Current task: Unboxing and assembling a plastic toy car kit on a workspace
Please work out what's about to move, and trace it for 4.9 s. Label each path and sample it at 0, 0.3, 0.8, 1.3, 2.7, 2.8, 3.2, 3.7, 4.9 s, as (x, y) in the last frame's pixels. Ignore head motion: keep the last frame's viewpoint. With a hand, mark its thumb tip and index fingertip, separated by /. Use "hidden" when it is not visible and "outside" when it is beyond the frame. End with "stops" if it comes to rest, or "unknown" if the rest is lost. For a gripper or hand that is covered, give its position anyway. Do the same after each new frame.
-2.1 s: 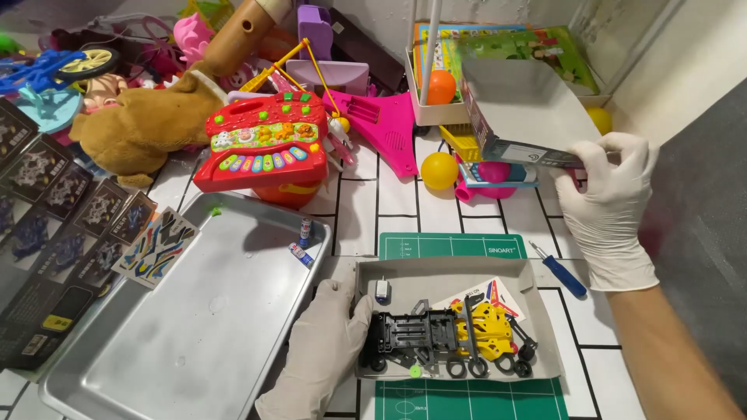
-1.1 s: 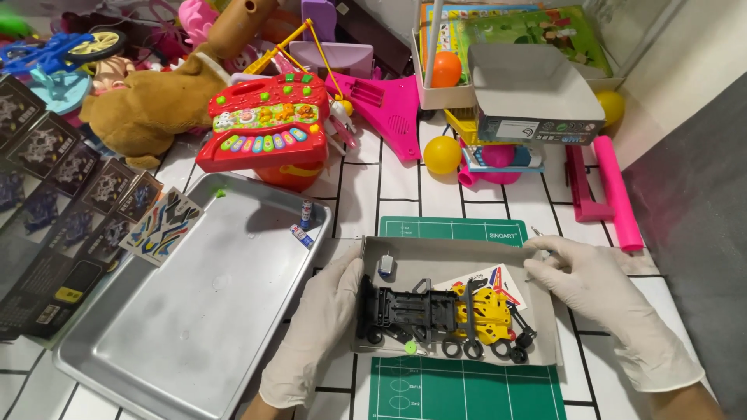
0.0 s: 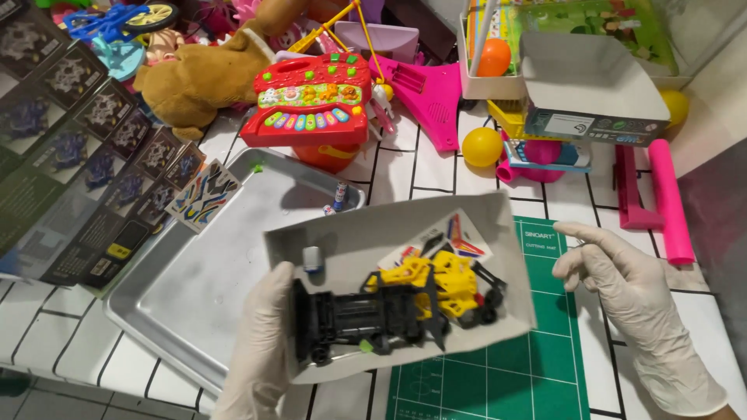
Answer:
plain cardboard box base: (399, 283) (215, 258) (144, 262) (162, 245) (169, 241) (189, 239) (388, 288) (440, 269) (592, 49)
black toy car chassis: (362, 317) (214, 309) (184, 305) (285, 273) stops
white sticker sheet with red and blue decals: (449, 239) (260, 194) (171, 212) (190, 227) hidden hidden (239, 235) stops
small silver and blue motor: (313, 259) (135, 289) (125, 318) hidden hidden hidden hidden hidden hidden
yellow toy car body shell: (434, 283) (267, 235) (181, 239) (273, 224) stops
left hand: (283, 258)/(310, 245) (88, 304)/(131, 257) (95, 329)/(60, 324) (178, 317)/(98, 308) (106, 348)/(49, 291) (94, 342)/(67, 300) (257, 283)/(259, 237) (252, 312)/(315, 273) (411, 327)/(412, 286)
right hand: (586, 248)/(559, 231) (528, 287)/(518, 265) (530, 284)/(517, 265) (528, 285)/(516, 265) (528, 287)/(516, 264) (529, 288)/(516, 258) (526, 284)/(552, 255) (564, 283)/(562, 278) (632, 93)/(615, 74)

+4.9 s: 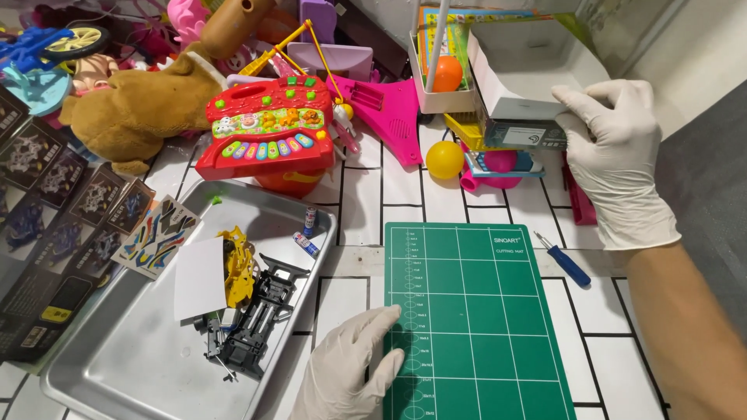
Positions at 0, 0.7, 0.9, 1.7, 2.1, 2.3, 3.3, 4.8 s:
plain cardboard box base: (535, 68) (533, 78) (533, 86) (533, 94) stops
black toy car chassis: (259, 317) (259, 317) (259, 317) (259, 317) (261, 312) (259, 309) (244, 300) (474, 288)
left hand: (396, 352)/(392, 310) (397, 353)/(394, 311) (397, 352)/(393, 311) (321, 322)/(320, 300) (256, 377)/(245, 338) (258, 379)/(248, 341) (228, 338)/(235, 330) (451, 306)/(437, 273)
right hand: (572, 105)/(557, 89) (563, 109)/(553, 97) (583, 111)/(574, 84) (514, 290)/(500, 273) (520, 289)/(504, 273) (517, 289)/(503, 275) (511, 291)/(497, 280) (491, 296)/(482, 272)

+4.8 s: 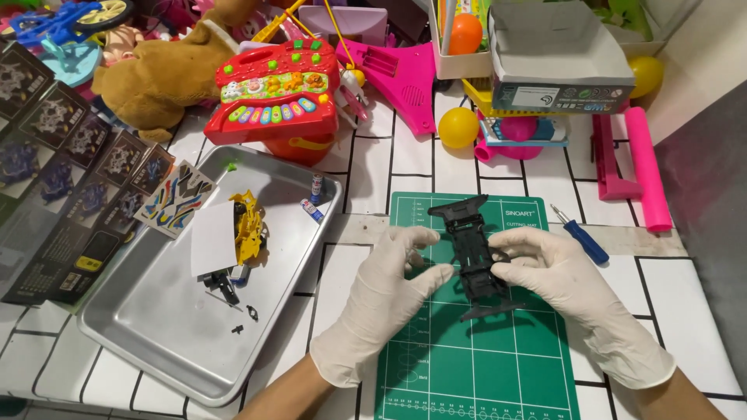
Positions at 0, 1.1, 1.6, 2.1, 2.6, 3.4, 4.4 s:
black toy car chassis: (473, 257) (469, 271) stops
left hand: (448, 274)/(435, 241) (444, 285)/(451, 264) (444, 286)/(451, 264) (444, 286)/(451, 266) (444, 286)/(450, 266) (441, 274)/(441, 247) (228, 287)/(248, 243)
right hand: (495, 268)/(488, 244) (494, 289)/(487, 265) (495, 286)/(488, 265) (494, 286)/(488, 266) (495, 286)/(489, 266) (506, 269)/(499, 255) (507, 267)/(501, 248)

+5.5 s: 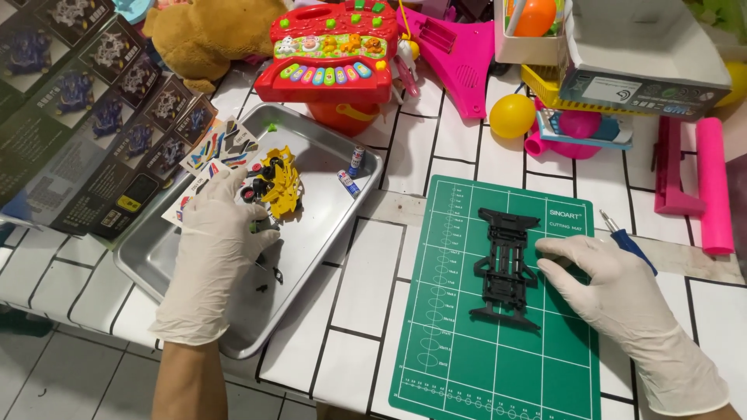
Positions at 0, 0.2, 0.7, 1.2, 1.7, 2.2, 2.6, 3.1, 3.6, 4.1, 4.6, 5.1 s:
small silver and blue motor: hidden hidden hidden hidden hidden hidden hidden (516, 269) (509, 289) (498, 268) (510, 263) (509, 265)
left hand: (275, 239)/(261, 216) (274, 236)/(263, 217) (282, 239)/(279, 215) (277, 233)/(282, 223) (286, 236)/(287, 232) (294, 229)/(302, 216) (401, 253)/(404, 242) (518, 250)/(528, 248) (514, 271)/(525, 271) (496, 246)/(515, 255) (513, 274)/(514, 236) (509, 278)/(517, 252)
right hand: (542, 267)/(539, 248) (542, 268)/(539, 247) (543, 268)/(539, 247) (543, 269)/(539, 248) (542, 269)/(538, 247) (541, 268)/(539, 248) (545, 259)/(539, 239) (529, 285)/(545, 241) (520, 274)/(519, 253) (528, 267)/(523, 250) (537, 266)/(536, 246) (537, 273)/(536, 256)

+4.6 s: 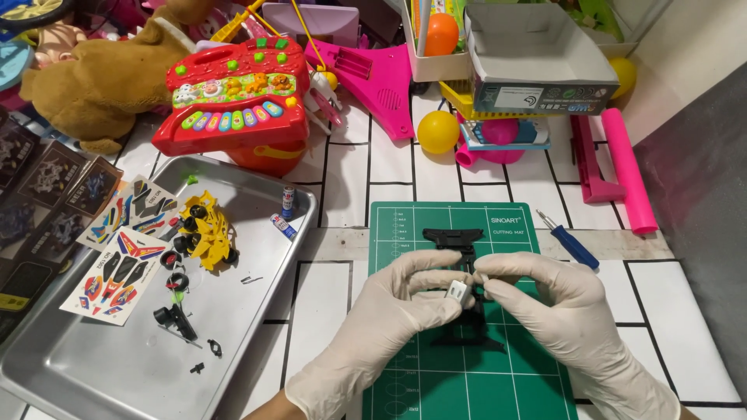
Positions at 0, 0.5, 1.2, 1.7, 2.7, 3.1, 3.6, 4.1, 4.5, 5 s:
left hand: (462, 305)/(458, 258) (461, 308)/(464, 276) (457, 302)/(448, 279) (443, 287)/(448, 277) (452, 298)/(449, 274) (455, 306)/(449, 278) (452, 302)/(448, 279) (454, 306)/(451, 283) stops
right hand: (487, 286)/(482, 266) (489, 294)/(484, 277) (486, 301)/(482, 282) (490, 300)/(487, 279) (477, 301)/(477, 281) (476, 300)/(475, 283) (475, 305)/(478, 287) (477, 309)/(480, 292) (475, 309)/(475, 295) (480, 314)/(482, 301)

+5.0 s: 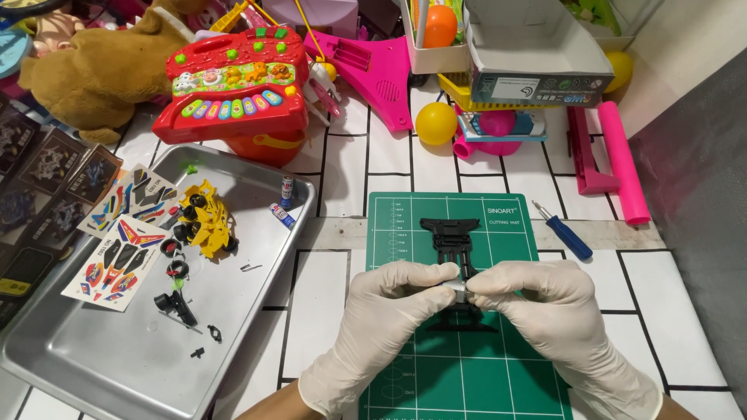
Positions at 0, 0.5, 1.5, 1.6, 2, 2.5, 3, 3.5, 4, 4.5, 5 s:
small silver and blue motor: (456, 291) (456, 286) (461, 304) (462, 305) (459, 306) (460, 309) (460, 310) (461, 307) (462, 313) (464, 311) (462, 296)
left hand: (453, 294)/(450, 273) (460, 286)/(465, 265) (468, 316)/(464, 256) (469, 317)/(464, 258) (466, 317)/(468, 262) (467, 322)/(473, 272) (470, 324)/(476, 276) (467, 321)/(471, 268) (462, 307)/(463, 258) stops
right hand: (475, 299)/(477, 287) (477, 309)/(478, 288) (441, 354)/(440, 283) (441, 355)/(441, 284) (437, 336)/(440, 294) (438, 336)/(440, 297) (438, 333)/(443, 301) (437, 337)/(442, 295) (442, 349)/(445, 282) (447, 327)/(444, 287) (444, 329)/(450, 270)

